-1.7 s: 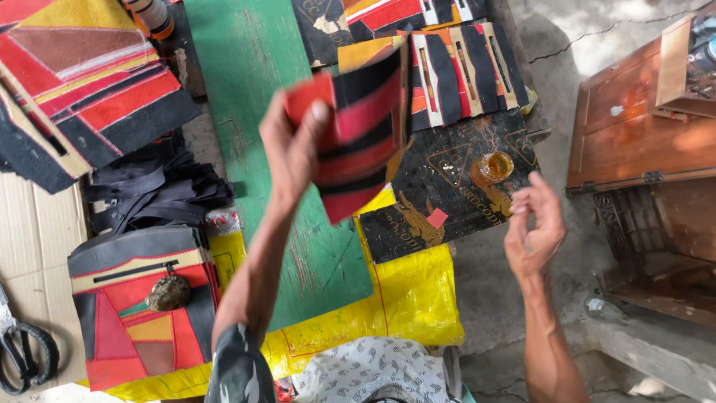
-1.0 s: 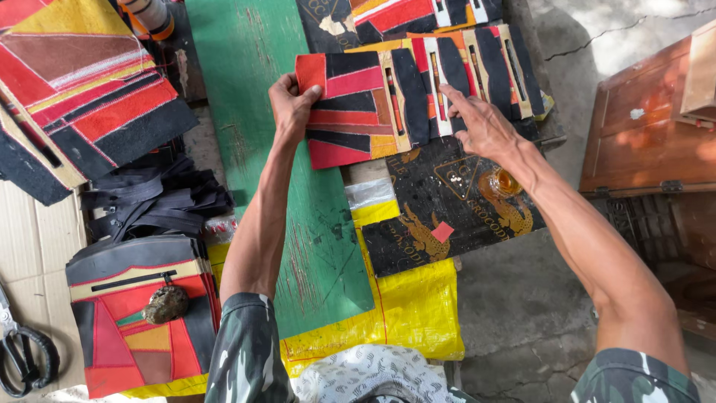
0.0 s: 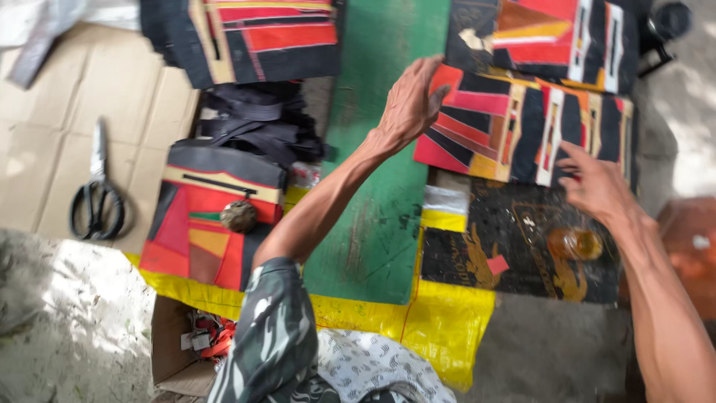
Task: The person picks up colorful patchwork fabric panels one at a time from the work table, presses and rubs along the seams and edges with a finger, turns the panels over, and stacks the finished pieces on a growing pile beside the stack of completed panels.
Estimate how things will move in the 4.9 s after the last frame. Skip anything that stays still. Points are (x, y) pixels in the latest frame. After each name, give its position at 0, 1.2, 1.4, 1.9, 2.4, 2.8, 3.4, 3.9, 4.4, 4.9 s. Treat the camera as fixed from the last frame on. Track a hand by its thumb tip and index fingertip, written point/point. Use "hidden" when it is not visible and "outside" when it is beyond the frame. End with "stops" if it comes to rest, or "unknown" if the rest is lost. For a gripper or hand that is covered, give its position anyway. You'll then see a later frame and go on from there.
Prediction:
patchwork panel with yellow corner and brown patch: (255, 25) (382, 213) (415, 236) (480, 239) (480, 241) (481, 242) (492, 260) stops
left hand: (438, 82)/(433, 51) (393, 188)/(399, 132) (404, 217)/(410, 204) (451, 218)/(451, 219) (453, 220)/(454, 218) (453, 221)/(451, 223) (459, 242)/(461, 238) (457, 242)/(459, 235) (458, 243)/(461, 235) (459, 243)/(464, 231)
right hand: (570, 179)/(567, 139) (436, 246)/(494, 208) (496, 256)/(551, 225) (593, 289)/(582, 260) (604, 298)/(597, 263) (589, 306)/(593, 269) (536, 342)/(549, 312) (488, 346)/(518, 298) (456, 345)/(474, 291) (459, 341)/(482, 294)

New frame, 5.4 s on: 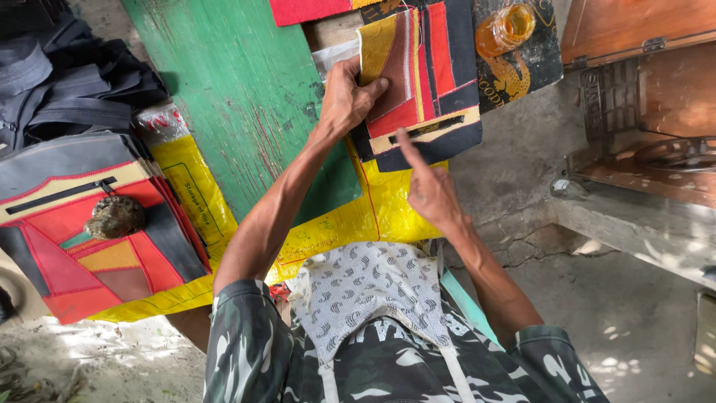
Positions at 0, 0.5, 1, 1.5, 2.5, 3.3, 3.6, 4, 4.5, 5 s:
patchwork panel with yellow corner and brown patch: (421, 81) (421, 79) (421, 80) (400, 97) (396, 134) (422, 152) (423, 152) (425, 151) stops
left hand: (384, 83)/(384, 67) (385, 80)/(386, 65) (393, 43)/(379, 15) (376, 107)/(396, 82) (363, 176)/(332, 146) (394, 200)/(388, 174) stops
right hand: (419, 181)/(408, 127) (417, 188)/(391, 142) (513, 123)/(505, 105) (528, 60)/(508, 34) (574, 91)/(555, 70) (455, 170)/(473, 107) (435, 174)/(446, 110) (446, 163)/(461, 103) (451, 159)/(464, 100) (409, 179)/(396, 122)

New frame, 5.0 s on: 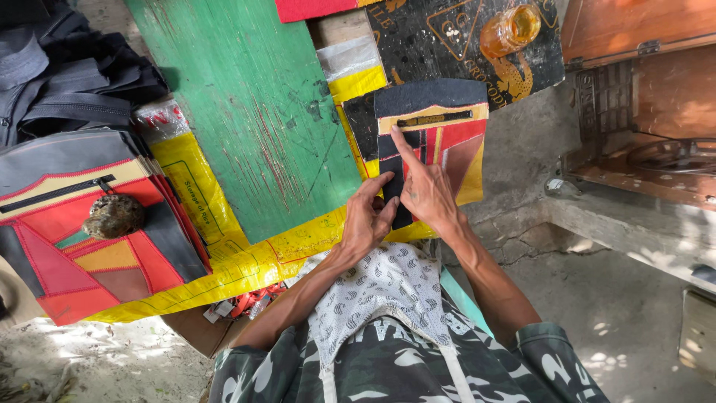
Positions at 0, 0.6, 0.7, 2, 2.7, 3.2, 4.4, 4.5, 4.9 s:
patchwork panel with yellow corner and brown patch: (432, 151) (426, 152) (427, 154) outside outside stops
left hand: (395, 201)/(390, 173) (394, 200)/(390, 175) (396, 203)/(388, 176) outside outside outside outside outside outside
right hand: (412, 181)/(400, 124) (474, 143)/(477, 113) (485, 140)/(488, 117) (479, 100)/(497, 71) (402, 27)/outside (400, 21)/outside (364, 37)/outside stops

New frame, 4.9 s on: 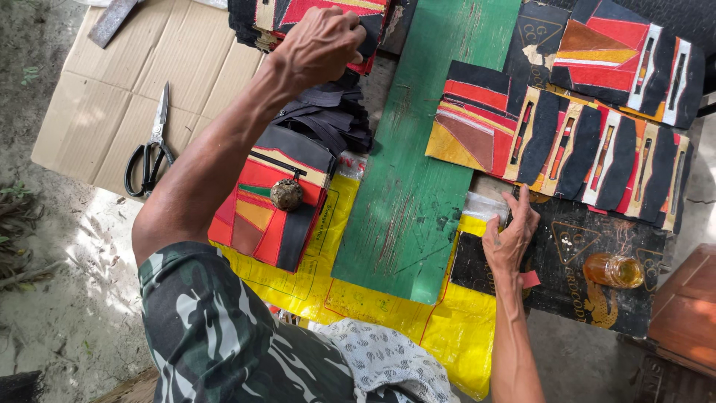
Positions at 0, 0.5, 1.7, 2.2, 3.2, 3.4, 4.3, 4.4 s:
red patchwork panel with central yellow, brown and black stripes: (313, 22) (348, 61) (525, 258) (530, 266) (525, 269) stops
left hand: (362, 64)/(345, 45) (378, 100)/(389, 85) (493, 239)/(493, 239) (499, 250)/(509, 239) stops
right hand: (498, 218)/(526, 186) (495, 225)/(528, 197) (620, 318)/(616, 288) (634, 336)/(638, 299) (512, 357)/(546, 314) (512, 353)/(542, 310) (509, 346)/(542, 305) (482, 341)/(507, 296)

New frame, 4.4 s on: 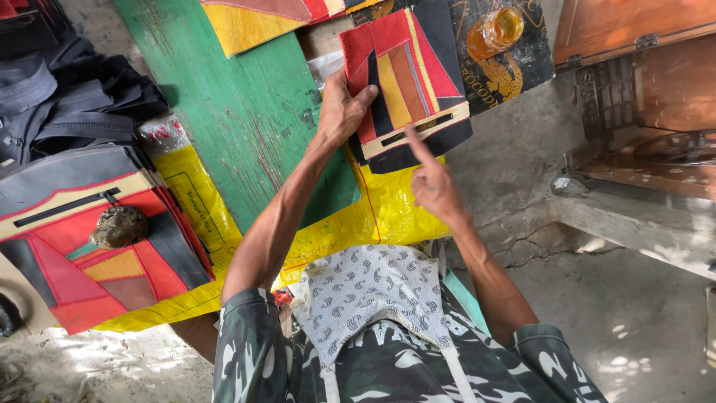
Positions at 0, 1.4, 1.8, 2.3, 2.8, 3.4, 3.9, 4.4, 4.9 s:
red patchwork panel with central yellow, brown and black stripes: (406, 86) (403, 90) (397, 116) (409, 108) (392, 116) (421, 160) stops
left hand: (376, 89)/(379, 63) (375, 44)/(366, 18) (371, 102)/(370, 81) (399, 168)/(374, 126) (348, 129)/(306, 94) (399, 186)/(400, 184) (397, 194)/(397, 187) stops
right hand: (420, 181)/(413, 124) (410, 188)/(377, 142) (537, 65)/(518, 35) (540, 52)/(515, 27) (540, 70)/(523, 36) (462, 170)/(476, 114) (452, 173)/(460, 111) (444, 173)/(451, 112) (430, 174)/(434, 115)

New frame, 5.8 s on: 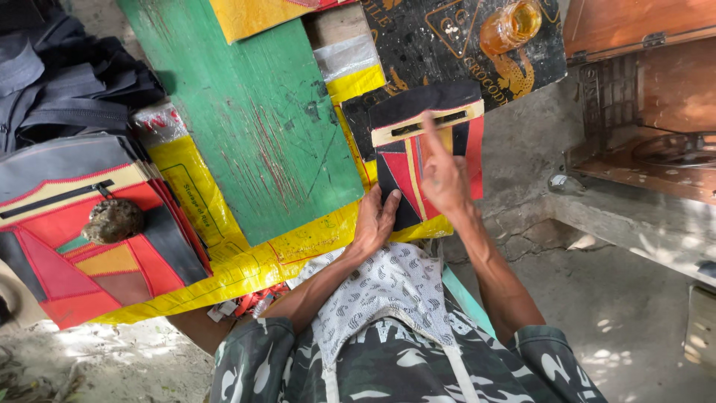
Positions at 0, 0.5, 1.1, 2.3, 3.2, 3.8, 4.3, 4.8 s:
red patchwork panel with central yellow, brown and black stripes: (428, 154) (428, 155) (425, 156) (428, 164) outside outside outside outside
left hand: (398, 192)/(396, 190) (397, 192)/(396, 190) (397, 191)/(401, 185) (397, 190)/(397, 188) outside outside outside outside
right hand: (430, 167)/(428, 112) (405, 186)/(393, 132) (479, 164)/(482, 114) (460, 144)/(448, 137) (422, 72)/(433, 39) (420, 68)/(431, 37) (424, 67)/(431, 41) (426, 65)/(432, 28)

